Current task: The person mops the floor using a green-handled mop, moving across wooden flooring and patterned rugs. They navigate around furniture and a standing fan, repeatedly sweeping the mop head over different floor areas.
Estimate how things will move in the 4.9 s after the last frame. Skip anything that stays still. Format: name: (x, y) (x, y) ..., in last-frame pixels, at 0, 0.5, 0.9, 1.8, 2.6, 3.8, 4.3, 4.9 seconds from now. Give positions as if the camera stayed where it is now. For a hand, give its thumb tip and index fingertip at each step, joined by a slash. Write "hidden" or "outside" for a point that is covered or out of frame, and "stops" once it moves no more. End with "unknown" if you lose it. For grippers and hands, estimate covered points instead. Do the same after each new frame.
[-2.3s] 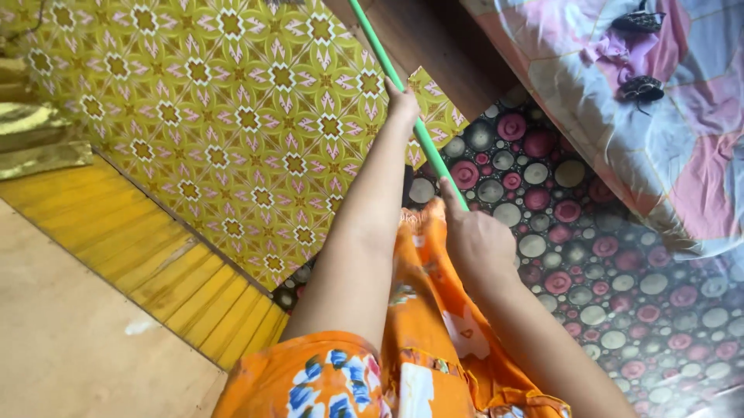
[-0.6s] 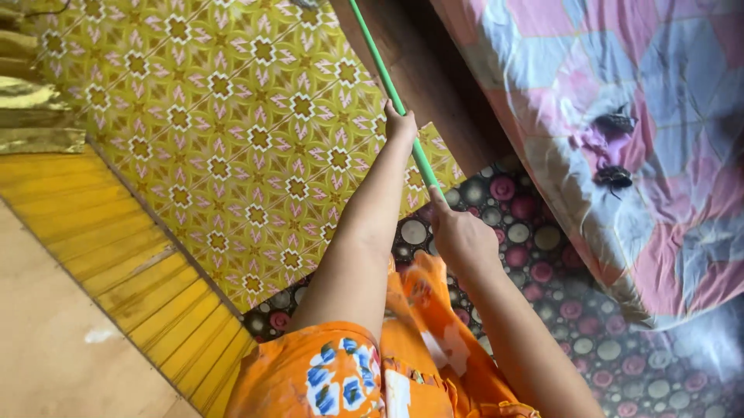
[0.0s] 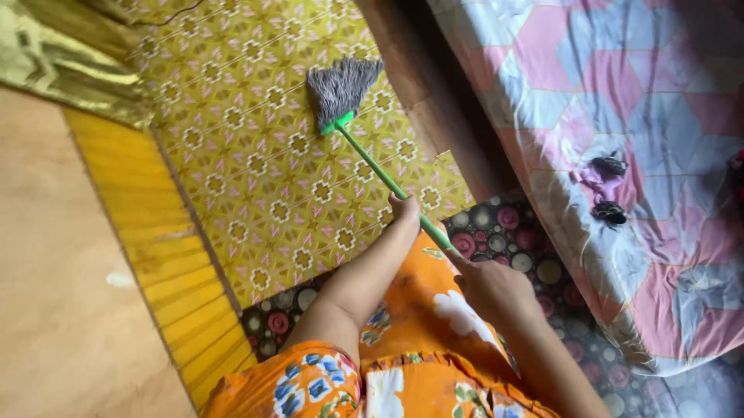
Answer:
green-handled string mop: (381, 173) (323, 148) (248, 78) (204, 68) outside outside outside outside
left hand: (413, 194)/(392, 190) (361, 163)/(345, 163) (290, 95)/(276, 101) (265, 85)/(259, 98) (180, 9)/(167, 29) outside outside outside
right hand: (459, 276)/(449, 255) (392, 242)/(382, 221) (299, 140)/(296, 121) (274, 63)/(279, 63) outside outside outside outside

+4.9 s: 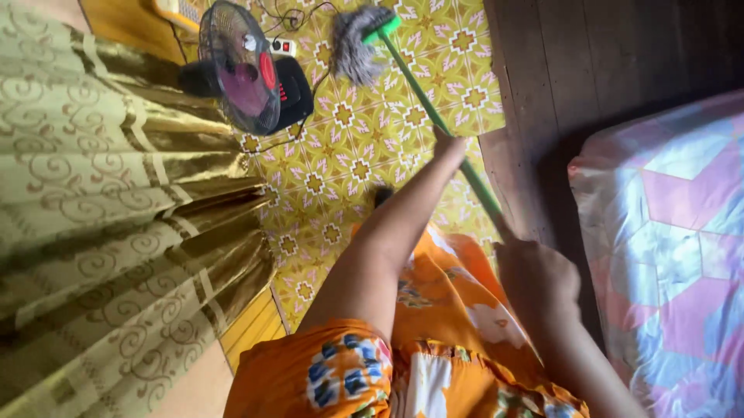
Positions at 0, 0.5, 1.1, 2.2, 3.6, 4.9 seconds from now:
green-handled string mop: (425, 103) outside (446, 5) outside (575, 9) (543, 106)
left hand: (471, 143)/(441, 126) (405, 8)/(381, 1) (471, 70)/(445, 56) outside (543, 95)/(533, 68) (490, 164)/(502, 141)
right hand: (500, 256)/(505, 245) (418, 75)/(409, 45) (488, 160)/(498, 121) (482, 49)/(484, 8) (542, 160)/(559, 146) (427, 144)/(455, 150)

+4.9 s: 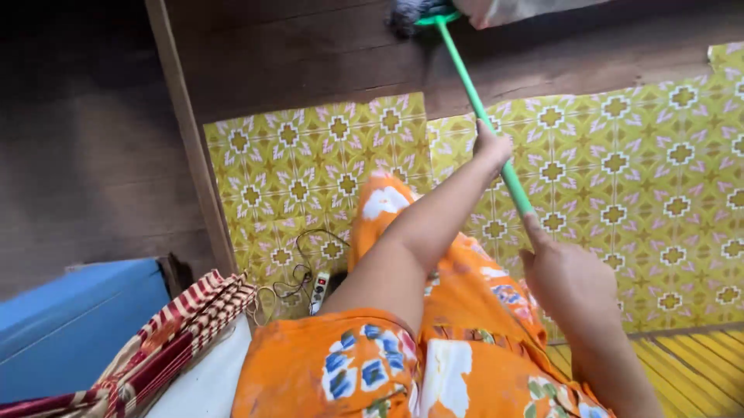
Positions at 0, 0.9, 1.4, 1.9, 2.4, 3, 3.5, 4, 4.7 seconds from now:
green-handled string mop: (473, 96) outside outside outside outside outside outside outside outside
left hand: (505, 137)/(477, 118) outside (451, 13)/outside outside outside outside outside outside outside
right hand: (525, 252)/(526, 215) outside (462, 22)/(453, 4) outside outside outside outside outside outside

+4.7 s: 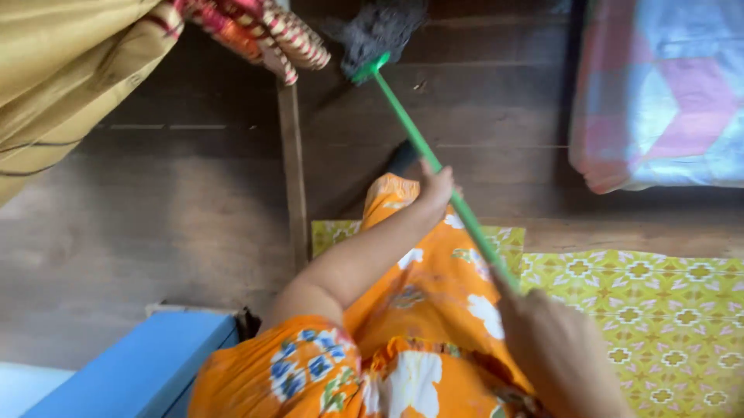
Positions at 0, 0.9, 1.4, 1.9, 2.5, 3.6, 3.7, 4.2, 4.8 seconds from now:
green-handled string mop: (415, 135) outside (482, 130) (521, 89) outside (558, 333) (576, 345) (562, 324) (581, 291)
left hand: (448, 170)/(438, 160) (394, 45)/(374, 35) (500, 179)/(481, 150) (509, 138)/(496, 113) (512, 38)/(501, 15) (523, 318)/(509, 333) (519, 349)/(532, 313) (503, 315)/(519, 290) (522, 281)/(536, 262)
right hand: (514, 313)/(499, 280) (424, 142)/(414, 108) (529, 308)/(523, 275) (518, 247)/(526, 218) (516, 121)/(519, 96) outside outside (445, 415)/(464, 407) (502, 360)/(517, 346)

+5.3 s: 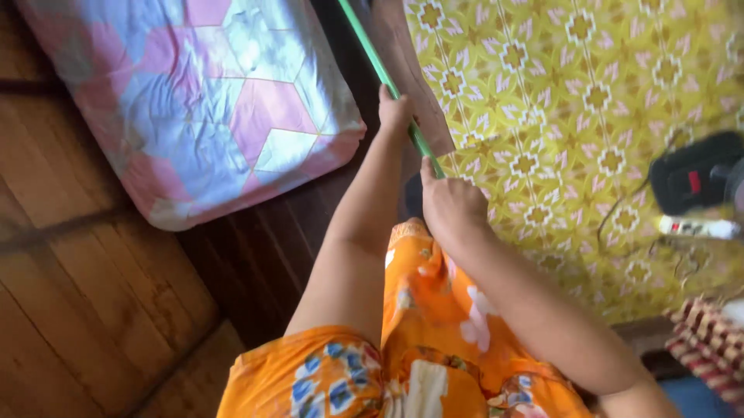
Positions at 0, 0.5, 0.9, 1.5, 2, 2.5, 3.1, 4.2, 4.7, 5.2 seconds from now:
green-handled string mop: (379, 67) (456, 121) (525, 169) outside outside (617, 38) outside outside outside outside
left hand: (407, 96)/(384, 82) (486, 159)/(459, 136) (546, 207)/(524, 180) (488, 30)/(461, 10) outside (611, 86)/(595, 65) (604, 9)/outside outside/(699, 37) outside outside
right hand: (440, 190)/(430, 161) (546, 295)/(534, 261) (594, 368)/(596, 326) (528, 113)/(523, 83) (580, 61)/(563, 10) (685, 227)/(682, 199) (717, 68)/(707, 50) outside outside outside

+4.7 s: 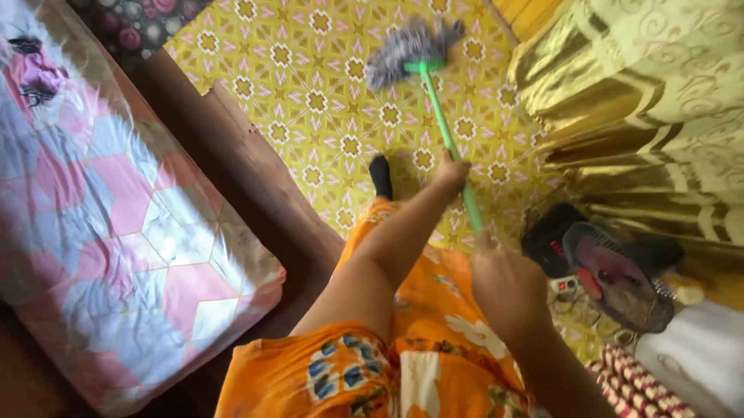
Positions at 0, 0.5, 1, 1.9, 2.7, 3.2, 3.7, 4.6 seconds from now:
green-handled string mop: (444, 129) outside outside outside outside outside outside outside
left hand: (451, 142)/(444, 150) (433, 41)/(408, 35) (390, 9)/(366, 10) outside outside outside outside outside
right hand: (485, 259)/(488, 239) (447, 71)/(445, 53) (421, 11)/outside outside outside outside outside outside

